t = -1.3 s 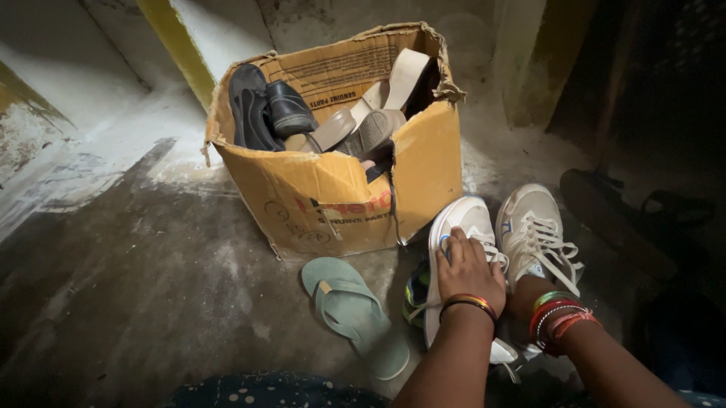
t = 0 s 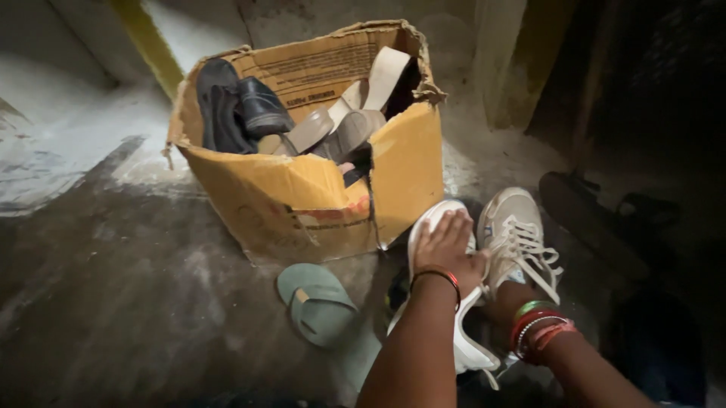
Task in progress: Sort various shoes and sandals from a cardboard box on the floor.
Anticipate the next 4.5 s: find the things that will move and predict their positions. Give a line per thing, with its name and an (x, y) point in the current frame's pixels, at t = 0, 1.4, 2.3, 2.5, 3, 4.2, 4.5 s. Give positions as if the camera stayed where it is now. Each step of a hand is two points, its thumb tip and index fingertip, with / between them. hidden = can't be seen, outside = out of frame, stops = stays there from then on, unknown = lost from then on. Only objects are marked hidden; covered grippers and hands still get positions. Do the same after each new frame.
white sneaker with blue logo: (446, 283) (451, 279) (451, 274) (453, 274) (461, 250) stops
left hand: (484, 252)/(467, 215) (486, 265)/(449, 231) (476, 320)/(433, 270) (476, 317)/(447, 268) (454, 274)/(449, 241) (475, 284)/(447, 250) (463, 288)/(435, 253)
right hand: (486, 320)/(490, 309) (504, 324)/(503, 314) (496, 326)/(487, 312) (503, 332)/(488, 314) (488, 285)/(503, 306) (496, 310)/(483, 302) (497, 331)/(479, 303)

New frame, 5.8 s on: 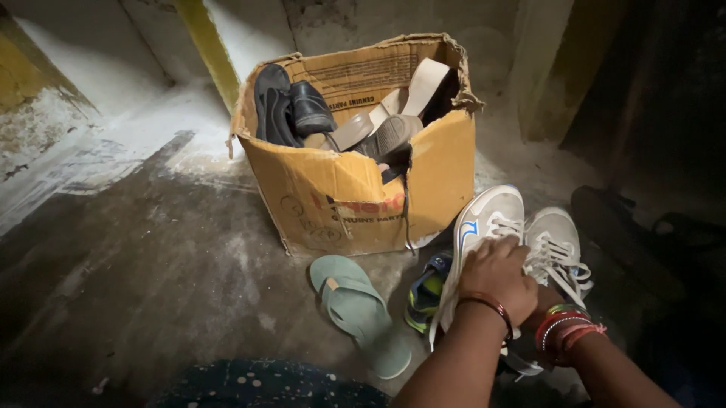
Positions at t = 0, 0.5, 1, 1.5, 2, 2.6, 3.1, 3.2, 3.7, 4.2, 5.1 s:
left hand: (526, 277)/(525, 249) (538, 266)/(538, 229) (528, 274)/(524, 261) (534, 280)/(495, 225) (532, 270)/(473, 236) (509, 274)/(453, 252) (530, 272)/(482, 233) (523, 268)/(471, 234) (516, 269)/(455, 249) (514, 269)/(462, 239) (516, 265)/(472, 237)
right hand: (535, 336)/(535, 324) (547, 344)/(537, 332) (532, 333)/(524, 321) (517, 322)/(513, 302) (516, 325)/(513, 309) (521, 327)/(514, 310) (522, 336)/(512, 312) (525, 336)/(515, 315) (517, 320)/(513, 301) (517, 327)/(510, 317) (519, 344)/(511, 327)

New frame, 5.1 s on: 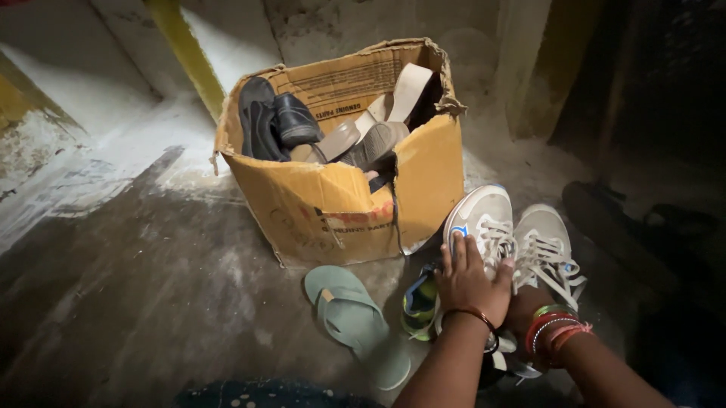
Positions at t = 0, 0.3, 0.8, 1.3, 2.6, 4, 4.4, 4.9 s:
white sneaker with blue logo: (479, 254) (481, 250) (481, 251) (485, 256) (488, 265) (488, 263) (485, 264) (516, 232)
white sneaker with blue logo: (544, 263) (546, 258) (547, 259) (550, 265) (559, 274) (563, 275) (565, 280) (612, 238)
left hand: (510, 260)/(466, 234) (499, 264)/(461, 240) (505, 279)/(456, 247) (478, 261)/(458, 250) (531, 286)/(510, 292) (518, 313)/(508, 306) (526, 320)/(514, 303) (570, 294)/(559, 271)
right hand: (517, 339)/(509, 322) (512, 326)/(501, 307) (521, 330)/(506, 307) (486, 301)/(518, 311) (526, 302)/(515, 297) (524, 278)/(547, 298) (510, 280)/(535, 310) (579, 256)/(576, 271)

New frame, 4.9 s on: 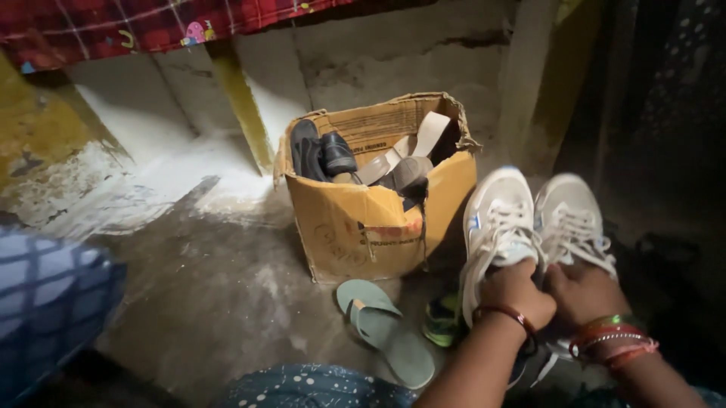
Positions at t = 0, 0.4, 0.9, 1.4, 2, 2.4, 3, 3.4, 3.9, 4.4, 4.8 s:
white sneaker with blue logo: (499, 244) (465, 157) (331, 107) (304, 131) (314, 139) (305, 137) (329, 142) stops
white sneaker with blue logo: (573, 247) (551, 155) (406, 107) (382, 152) (367, 151) (359, 152) (373, 148) stops
navy shoe with white sole: hidden (487, 316) (487, 316) (487, 316) (487, 316) (487, 316) (487, 316) (487, 316) (499, 308) (507, 311) (556, 306)
navy shoe with white sole: hidden hidden hidden hidden hidden hidden hidden hidden hidden (685, 344) (664, 334)
left hand: (544, 293)/(536, 277) (515, 235)/(509, 197) (380, 170)/(363, 122) (357, 153)/(358, 129) (353, 183)/(328, 171) (340, 176)/(308, 150) (424, 254)/(373, 216) (492, 305)/(461, 255) (522, 349)/(511, 296) (522, 328)/(507, 301) (563, 324)/(578, 317)
right hand: (552, 265)/(552, 280) (519, 213)/(520, 191) (411, 173)/(395, 121) (394, 160)/(378, 128) (368, 171)/(386, 144) (379, 188)/(392, 151) (431, 248)/(419, 211) (516, 296)/(506, 255) (586, 352)/(580, 319) (585, 323)/(614, 302) (611, 324)/(645, 326)

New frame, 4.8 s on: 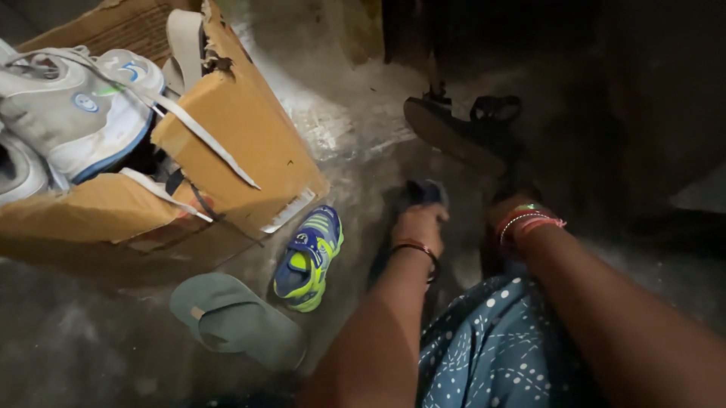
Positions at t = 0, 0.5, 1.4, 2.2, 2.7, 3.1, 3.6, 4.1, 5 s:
navy shoe with white sole: (411, 227) (440, 227) (347, 233) (338, 246) (346, 256) (338, 253) (342, 253) (343, 256) (343, 259)
navy shoe with white sole: (513, 210) (505, 222) (438, 210) (427, 197) (417, 231) stops
left hand: (432, 230)/(444, 217) (456, 241)/(475, 233) (388, 201)/(328, 142) (378, 255)/(381, 260) (371, 281)/(376, 281) (369, 269)/(378, 253) (388, 257)/(371, 226) (396, 259)/(371, 228) (404, 261)/(410, 234)
right hand: (472, 214)/(501, 202) (475, 221)/(518, 194) (412, 198)/(482, 183) (439, 215)/(454, 163) (404, 233)/(428, 181) (390, 253)/(406, 212) (393, 260)/(402, 219) (403, 261)/(404, 224) (421, 244)/(434, 224)

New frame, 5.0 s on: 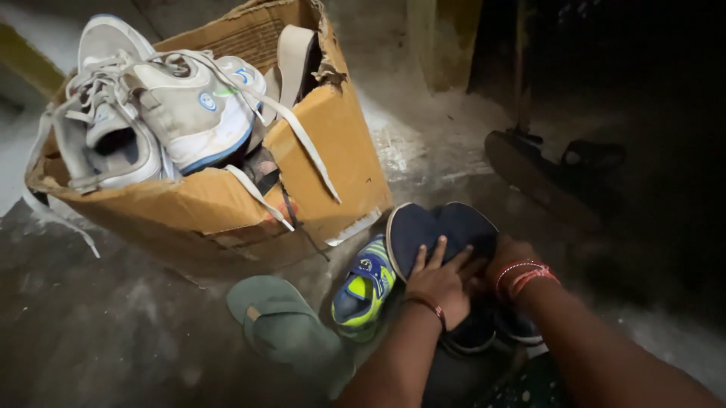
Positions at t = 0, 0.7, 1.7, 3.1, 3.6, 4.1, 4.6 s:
navy shoe with white sole: (431, 270) (419, 270) (420, 263) (417, 268) (418, 268) (417, 266) (415, 273)
left hand: (475, 283)/(482, 257) (451, 333)/(452, 282) (470, 307)/(468, 285) (465, 343)/(456, 303) (461, 323)/(461, 295) (464, 316)/(449, 286) (462, 356)/(454, 340)
right hand: (487, 270)/(502, 252) (490, 293)/(479, 275) (474, 264)/(480, 251) (433, 291)/(458, 266) (425, 285)/(451, 254) (447, 297)/(445, 276) (435, 296)/(453, 254)

